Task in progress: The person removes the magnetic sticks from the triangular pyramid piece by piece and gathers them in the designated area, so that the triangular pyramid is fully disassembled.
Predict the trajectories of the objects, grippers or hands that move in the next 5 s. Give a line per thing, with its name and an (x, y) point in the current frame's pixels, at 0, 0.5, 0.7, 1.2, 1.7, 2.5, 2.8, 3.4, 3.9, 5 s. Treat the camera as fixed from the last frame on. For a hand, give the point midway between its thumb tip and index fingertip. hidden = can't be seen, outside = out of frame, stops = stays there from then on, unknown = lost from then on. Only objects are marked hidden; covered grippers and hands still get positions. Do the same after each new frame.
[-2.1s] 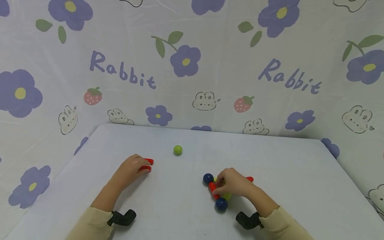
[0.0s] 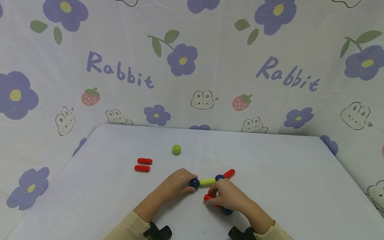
red magnetic stick: (212, 201) (209, 209) (209, 209) (211, 209) (211, 209) (210, 212) (214, 208) stops
red magnetic stick: (229, 175) (229, 175) (229, 175) hidden hidden (228, 183) (237, 183) (239, 180) stops
dark blue magnetic ball: (194, 183) (194, 183) (194, 183) (194, 184) (194, 183) (194, 184) (186, 174) (198, 154) (197, 150) (198, 151)
dark blue magnetic ball: (220, 179) (220, 181) (220, 181) (220, 181) (220, 181) (221, 185) (228, 185) stops
lime green magnetic stick: (208, 182) (207, 182) (207, 182) (205, 182) (205, 182) (206, 184) (215, 183) stops
left hand: (199, 178) (199, 177) (199, 177) (199, 177) (199, 177) (197, 177) (192, 170) (202, 150) (201, 145) (203, 151)
right hand: (209, 192) (207, 202) (206, 199) (203, 176) (204, 177) (204, 178) (210, 177) (211, 177) (212, 178) (223, 187)

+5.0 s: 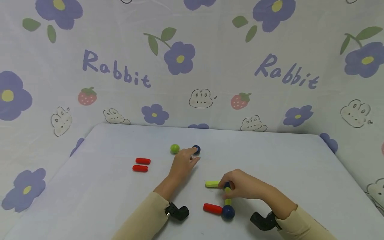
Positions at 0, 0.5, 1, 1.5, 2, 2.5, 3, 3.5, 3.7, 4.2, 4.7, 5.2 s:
red magnetic stick: (212, 209) (212, 209) (213, 209) (212, 209) (212, 210) (211, 210) (201, 203) (165, 189) (152, 184) (139, 179) (134, 176) (136, 178)
red magnetic stick: (237, 180) (237, 180) (237, 180) (238, 178) (235, 177) (236, 180) (235, 178) (235, 178) (235, 179) (236, 178) (242, 184) (249, 189)
dark blue magnetic ball: (228, 213) (228, 212) (227, 213) (228, 212) (228, 212) (226, 214) (228, 214) (226, 212) (224, 213) (222, 213) (215, 213) (215, 212)
left hand: (201, 150) (206, 176) (213, 201) (213, 201) (213, 202) (213, 202) (202, 196) (170, 184) (159, 180) (147, 174) (142, 173) (145, 173)
right hand: (221, 187) (225, 202) (224, 204) (225, 204) (225, 204) (224, 206) (226, 206) (224, 205) (224, 198) (224, 194) stops

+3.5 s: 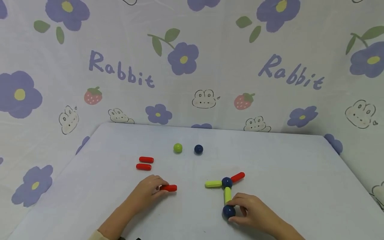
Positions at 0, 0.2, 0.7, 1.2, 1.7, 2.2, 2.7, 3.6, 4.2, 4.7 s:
red magnetic stick: (169, 188) (156, 183) (143, 177) (138, 175) stops
red magnetic stick: (238, 177) (238, 178) (239, 178) (245, 184) (251, 189) (258, 195) hidden hidden hidden hidden
dark blue magnetic ball: (229, 212) (226, 212) (225, 212) (218, 212) (218, 211) (216, 208) (215, 206) (211, 206) (197, 193) (207, 175)
dark blue magnetic ball: (227, 183) (227, 183) (226, 182) (230, 184) (235, 187) (236, 186) hidden hidden hidden (237, 193)
lime green magnetic stick: (214, 184) (213, 183) (213, 183) (221, 183) (223, 183) (224, 182) stops
left hand: (174, 183) (163, 178) (151, 173) (145, 171) (149, 172) (205, 190) (220, 199) (213, 198) (202, 186) (212, 170)
right hand: (227, 204) (226, 198) (226, 193) (226, 195) (228, 195) (227, 193) (226, 193) (226, 193) (226, 193) (232, 187)

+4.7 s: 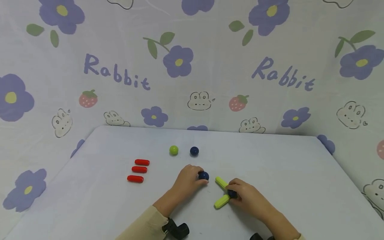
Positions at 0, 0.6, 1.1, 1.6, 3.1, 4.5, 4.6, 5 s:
red magnetic stick: hidden (244, 195) (244, 195) (244, 195) (235, 201) stops
dark blue magnetic ball: (203, 177) (207, 167) (214, 157) (213, 155) stops
dark blue magnetic ball: (232, 193) (234, 192) (234, 193) (235, 192) (225, 197) stops
lime green magnetic stick: (222, 201) (222, 201) (222, 201) (222, 201) (213, 204) (179, 200) (173, 199) (141, 195)
lime green magnetic stick: (222, 183) (222, 183) (222, 183) (222, 183) (215, 188) (212, 194) stops
left hand: (208, 171) (211, 163) (217, 151) (215, 149) (217, 198) (185, 194) (179, 193) (149, 189)

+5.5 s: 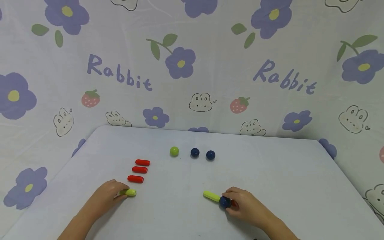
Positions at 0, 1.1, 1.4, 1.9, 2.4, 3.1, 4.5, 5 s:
lime green magnetic stick: (212, 196) (212, 194) (211, 197) (209, 200) (209, 201) (193, 191) (131, 200) (133, 199)
left hand: (137, 188) (161, 184) (188, 190) (213, 194) (213, 195) (199, 186) (143, 195) (147, 193)

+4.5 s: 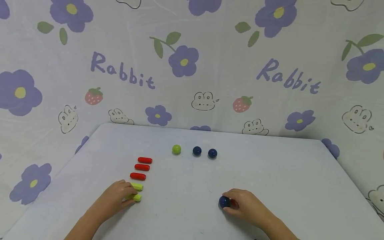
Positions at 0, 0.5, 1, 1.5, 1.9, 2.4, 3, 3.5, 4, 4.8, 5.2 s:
red magnetic stick: (234, 203) (237, 202) (236, 202) (229, 204) (228, 205) (229, 204) (232, 199) (236, 195) stops
dark blue magnetic ball: (224, 202) (224, 202) (222, 202) (214, 201) (213, 203) (214, 202) (212, 185) (228, 168) (230, 157) stops
left hand: (145, 192) (149, 190) (176, 192) (214, 193) (216, 196) (217, 195) (216, 179) (229, 163) (231, 153) (234, 155) (234, 187)
right hand: (224, 195) (228, 195) (233, 197) (226, 197) (225, 198) (225, 197) (229, 194) (232, 190) stops

